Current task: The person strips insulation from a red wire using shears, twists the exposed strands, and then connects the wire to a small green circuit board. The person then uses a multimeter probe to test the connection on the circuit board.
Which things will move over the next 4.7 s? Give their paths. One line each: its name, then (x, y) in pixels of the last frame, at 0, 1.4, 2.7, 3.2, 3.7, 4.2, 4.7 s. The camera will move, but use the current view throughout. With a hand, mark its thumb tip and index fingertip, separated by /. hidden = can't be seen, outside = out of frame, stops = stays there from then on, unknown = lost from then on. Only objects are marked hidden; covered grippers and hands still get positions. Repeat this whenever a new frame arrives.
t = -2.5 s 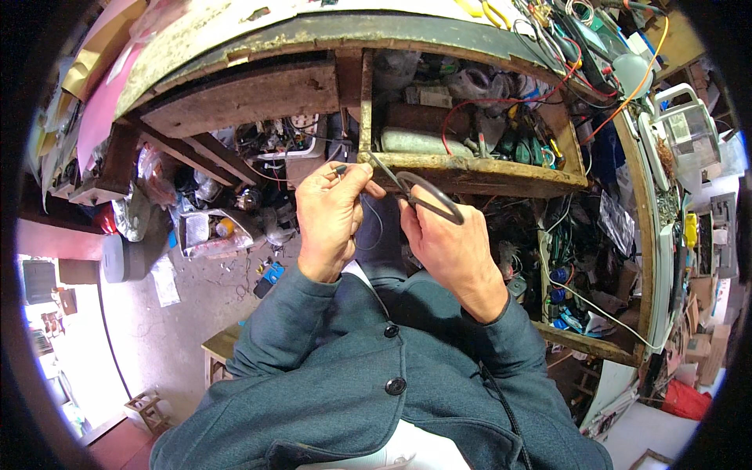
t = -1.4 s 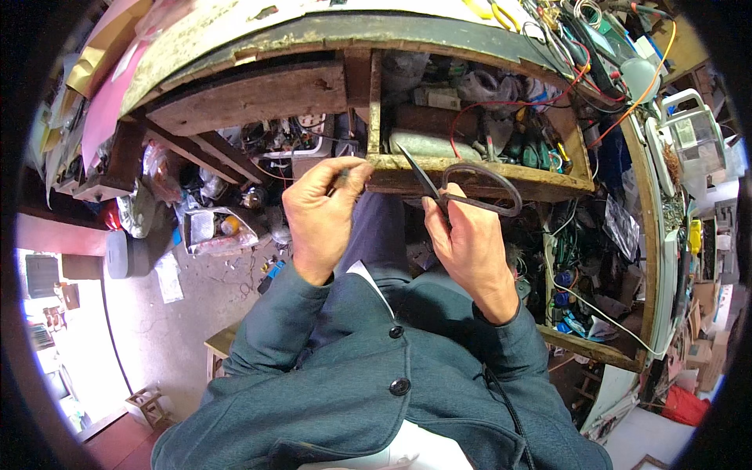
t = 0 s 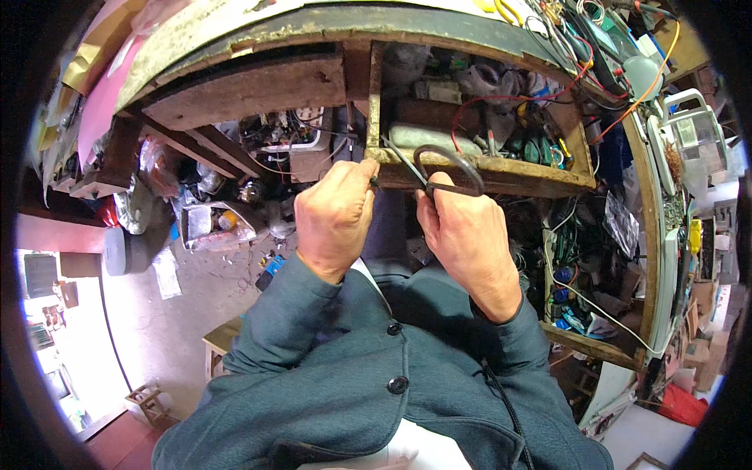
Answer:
large black-handled metal shears: (432, 180) (427, 191) (432, 196) (427, 199) (436, 193) (429, 193) (421, 192)
thin black cable with barrel plug: (374, 183) (377, 182) (380, 182) (380, 184) (373, 180) (361, 176) (359, 174)
left hand: (369, 187)/(375, 163) (371, 183)/(374, 168) (372, 184)/(376, 168) (371, 184)/(375, 169) (372, 177)/(371, 166) (376, 167)/(374, 168) (377, 166)/(375, 170)
right hand: (422, 198)/(437, 200) (414, 206)/(427, 206) (423, 210)/(439, 216) (423, 218)/(436, 219) (425, 204)/(442, 210) (421, 206)/(434, 208) (416, 206)/(432, 208)

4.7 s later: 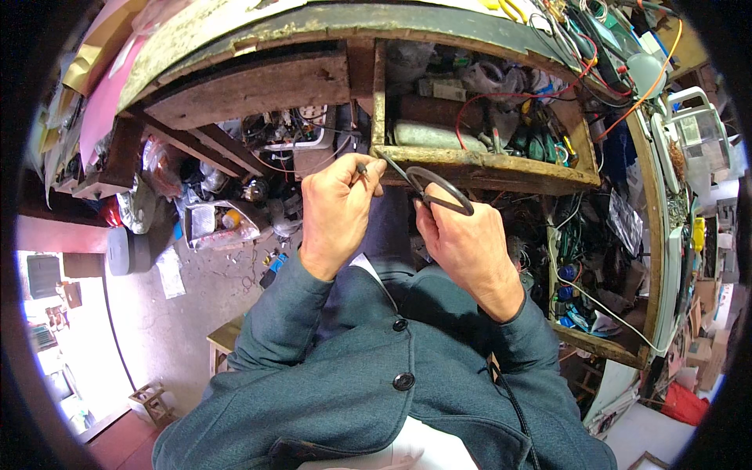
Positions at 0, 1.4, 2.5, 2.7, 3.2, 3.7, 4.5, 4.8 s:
large black-handled metal shears: (425, 190) (420, 186) (426, 180) (419, 182) (433, 176) (423, 186) (440, 177) (447, 183)
thin black cable with barrel plug: (363, 173) (365, 193) (361, 192) (362, 192) (368, 193) (370, 193) (369, 194) (373, 180)
left hand: (381, 165)/(379, 168) (369, 157)/(378, 173) (365, 156)/(376, 171) (364, 156)/(375, 170) (373, 159)/(375, 171) (373, 159)/(376, 171) (374, 159)/(378, 172) (384, 167)/(377, 168)

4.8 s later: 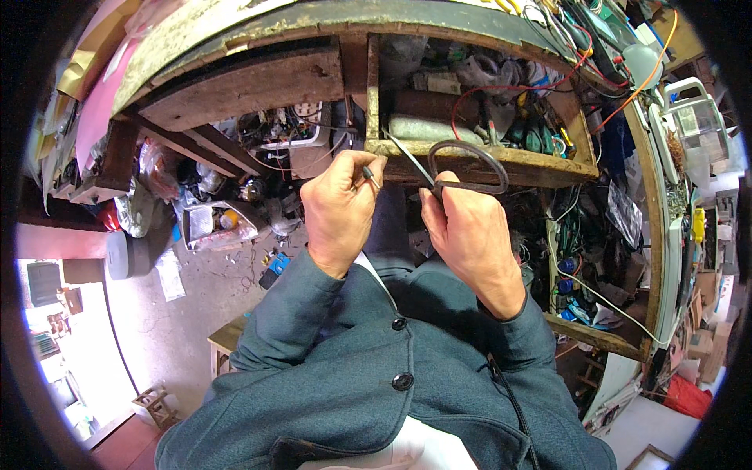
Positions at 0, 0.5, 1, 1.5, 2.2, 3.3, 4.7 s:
left hand: (380, 162)/(373, 163) (378, 173)/(377, 159) (380, 166)/(374, 161) (381, 165)/(371, 163) (377, 161)/(373, 166) (366, 155)/(377, 167) (366, 155)/(377, 168)

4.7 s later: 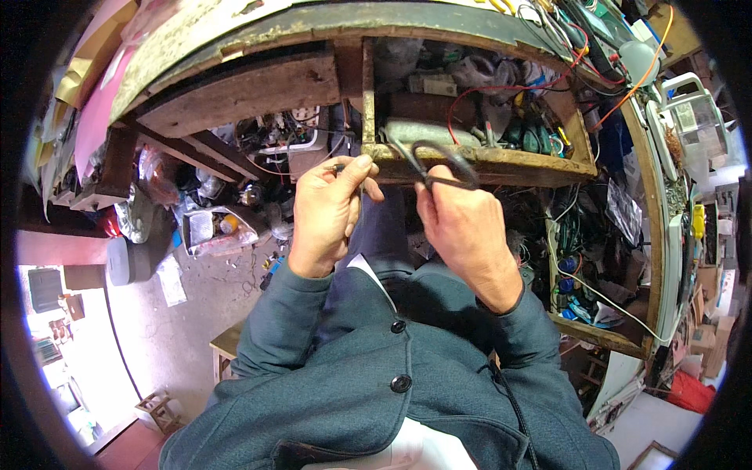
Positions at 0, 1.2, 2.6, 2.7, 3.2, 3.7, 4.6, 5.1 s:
thin black cable with barrel plug: (360, 192) (379, 177) (377, 196) stops
left hand: (362, 160)/(373, 172) (390, 167)/(380, 169) (377, 160)/(385, 172) stops

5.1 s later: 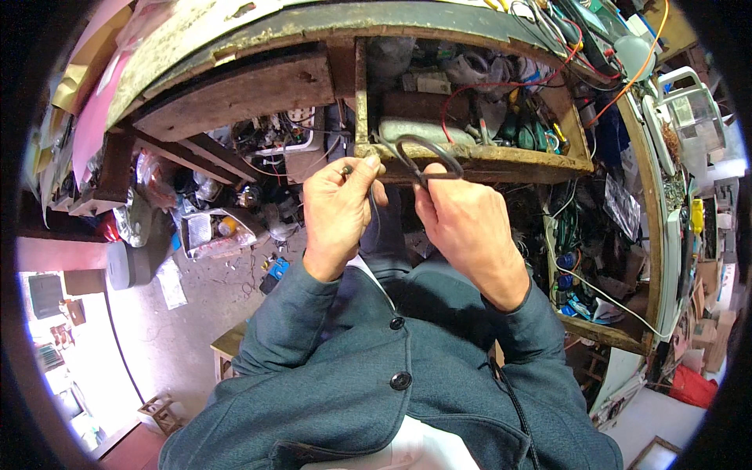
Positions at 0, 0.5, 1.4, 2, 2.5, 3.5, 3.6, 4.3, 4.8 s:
large black-handled metal shears: (421, 164) (424, 160) (599, 42) outside outside stops
thin black cable with barrel plug: (372, 199) (372, 198) (421, 159) (438, 125) (439, 131) (438, 137) (439, 138) (445, 138) (447, 140)
left hand: (372, 159)/(380, 169) (370, 159)/(381, 169) (430, 110)/(435, 118) (437, 86)/(447, 97) (442, 89)/(450, 98) (442, 93)/(450, 106) (442, 93)/(450, 106) (452, 99)/(455, 103) (454, 102)/(456, 99)
right hand: (420, 189)/(436, 190) (426, 186)/(442, 187) (580, 45)/(595, 9) outside (480, 37)/(477, 42) (459, 94)/(453, 92) (458, 95)/(453, 92) (461, 97)/(461, 94) (461, 99)/(465, 98)

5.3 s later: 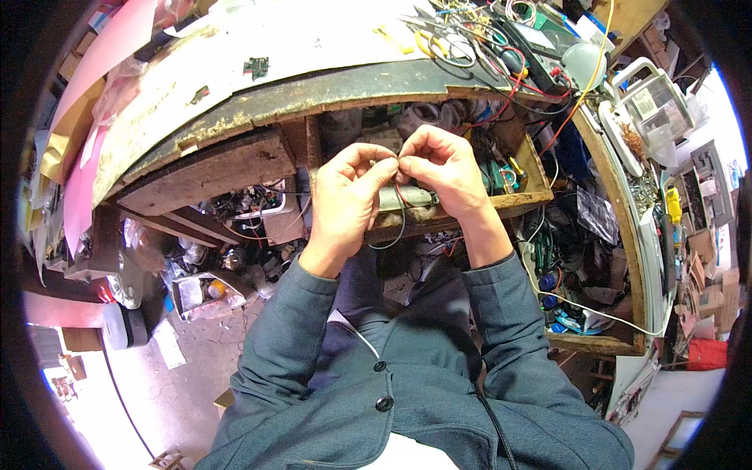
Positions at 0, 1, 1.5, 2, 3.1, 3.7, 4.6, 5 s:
thin black cable with barrel plug: (401, 203) (395, 202) (395, 203) (394, 204) (384, 207) stops
right hand: (401, 162)/(405, 160) (398, 158)/(400, 158) (408, 147)/(410, 162) (402, 162)/(401, 158) (402, 160)/(403, 158) (406, 152)/(410, 170) (407, 153)/(410, 170) (403, 164)/(401, 161)

